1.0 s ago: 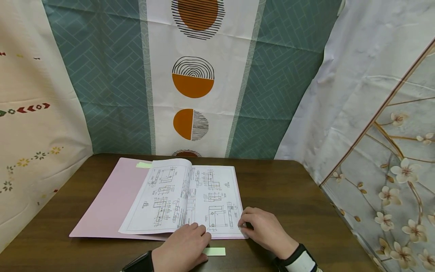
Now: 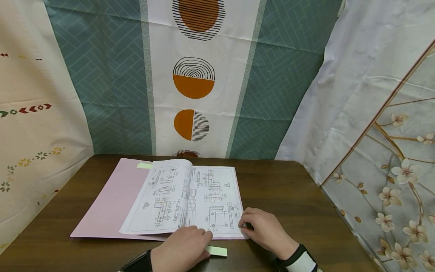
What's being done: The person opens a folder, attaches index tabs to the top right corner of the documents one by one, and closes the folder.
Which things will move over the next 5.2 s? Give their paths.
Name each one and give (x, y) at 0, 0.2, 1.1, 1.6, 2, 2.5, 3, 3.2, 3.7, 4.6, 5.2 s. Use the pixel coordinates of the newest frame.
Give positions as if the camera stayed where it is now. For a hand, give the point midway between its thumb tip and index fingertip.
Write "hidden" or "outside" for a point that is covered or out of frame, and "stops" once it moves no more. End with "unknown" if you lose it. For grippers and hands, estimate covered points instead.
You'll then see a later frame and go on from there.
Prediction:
pad of green index tabs: (216, 251) (215, 251) (217, 244) (217, 238) (217, 237) (216, 237) (218, 239) (217, 238) (216, 238) (219, 239) (219, 244)
left hand: (205, 253) (206, 254) (210, 246) (209, 241) (208, 240) (212, 241) (214, 243) (214, 243) (213, 243) (211, 243) (210, 247)
right hand: (239, 231) (239, 232) (238, 231) (232, 227) (223, 230) (217, 242) (217, 243) (217, 243) (219, 241) (223, 236) (223, 237)

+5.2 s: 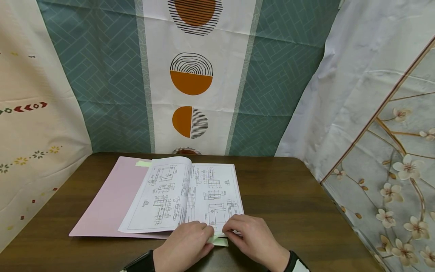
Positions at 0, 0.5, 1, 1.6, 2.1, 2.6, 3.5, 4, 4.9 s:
single green index tab: (218, 236) (218, 237) (218, 236) (219, 233) (221, 232) (226, 224) (232, 214) (234, 206) (239, 183)
left hand: (210, 246) (209, 247) (206, 247) (205, 249) (205, 251) (202, 226) (201, 219) stops
right hand: (222, 235) (222, 234) (223, 234) (223, 232) (225, 230) (231, 224) (236, 217) (237, 208) (242, 184)

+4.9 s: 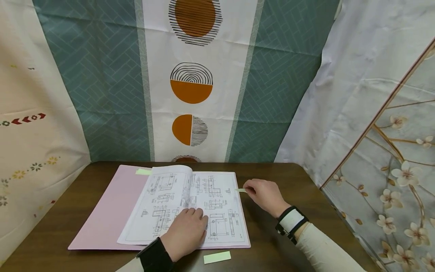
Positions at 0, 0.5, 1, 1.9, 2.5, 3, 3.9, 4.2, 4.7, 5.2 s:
single green index tab: (241, 190) (239, 181) (237, 176) (235, 175) (235, 177) stops
left hand: (202, 227) (204, 226) (204, 226) (204, 226) (205, 226) (204, 226) (205, 225) (214, 209) (229, 190) (233, 191)
right hand: (244, 191) (244, 181) (241, 176) (237, 175) (237, 176) (237, 178) (236, 180) stops

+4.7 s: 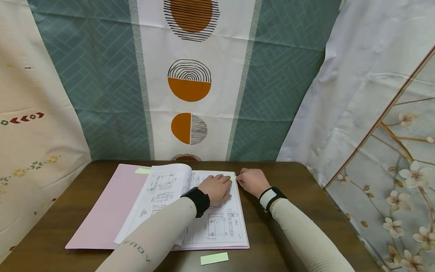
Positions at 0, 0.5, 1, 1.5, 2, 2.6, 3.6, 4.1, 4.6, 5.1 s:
left hand: (229, 190) (233, 191) (232, 188) (231, 187) (232, 189) (231, 187) (230, 186) (225, 185) (210, 191) (193, 205)
right hand: (236, 180) (236, 181) (236, 181) (236, 181) (236, 181) (235, 181) (236, 181) (237, 185) (240, 201) (238, 220)

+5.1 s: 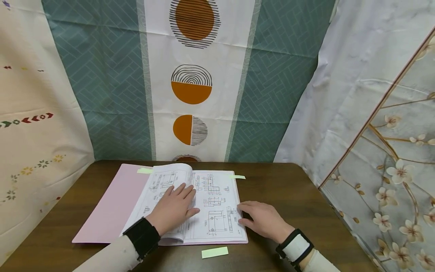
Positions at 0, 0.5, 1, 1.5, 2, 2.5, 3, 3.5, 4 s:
left hand: (194, 202) (176, 208) (155, 207) (131, 200) (117, 203) (103, 204) (94, 207) (90, 211) (89, 208)
right hand: (237, 217) (238, 226) (238, 230) stops

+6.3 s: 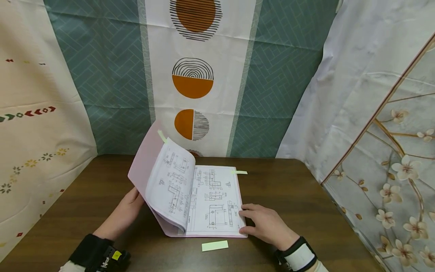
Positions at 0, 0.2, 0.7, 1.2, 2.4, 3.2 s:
pink folder with technical drawings: (185, 193) (190, 193) (199, 196) (208, 191) (211, 199) hidden
left hand: (147, 181) (155, 184) (170, 187) (187, 195) (195, 212) unknown
right hand: (238, 225) (238, 225) (238, 225) (237, 223) (245, 210) unknown

